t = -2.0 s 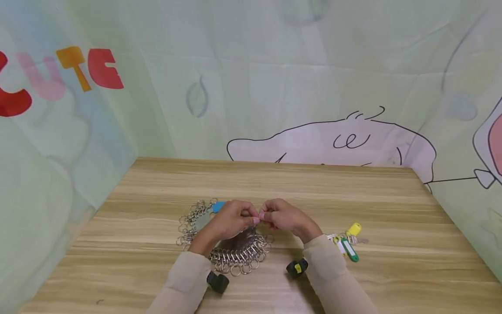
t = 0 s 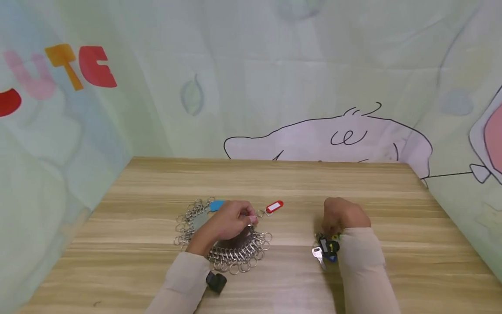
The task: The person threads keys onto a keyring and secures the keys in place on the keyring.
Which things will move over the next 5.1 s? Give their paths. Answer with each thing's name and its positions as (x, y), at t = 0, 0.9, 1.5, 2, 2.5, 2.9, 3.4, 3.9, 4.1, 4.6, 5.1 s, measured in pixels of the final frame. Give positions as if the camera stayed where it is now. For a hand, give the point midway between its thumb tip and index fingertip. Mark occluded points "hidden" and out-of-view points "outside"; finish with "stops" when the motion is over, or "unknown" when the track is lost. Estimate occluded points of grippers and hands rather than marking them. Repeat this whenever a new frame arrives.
black key tag: hidden hidden (312, 184) (288, 200) (268, 214) stops
right hand: (321, 228) (308, 211) (294, 173) (260, 201) (251, 205) (251, 208) (250, 211) (253, 211) stops

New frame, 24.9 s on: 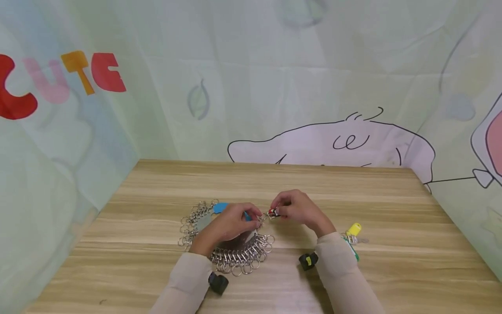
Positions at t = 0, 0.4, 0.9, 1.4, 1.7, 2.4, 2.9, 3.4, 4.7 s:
left hand: (251, 219) (251, 220) (253, 220) (261, 212) (262, 210) (261, 212) (265, 226) (263, 235) (256, 234)
right hand: (267, 209) (272, 213) (277, 209) (296, 183) (308, 182) (315, 188) (318, 189) (318, 189) (301, 192)

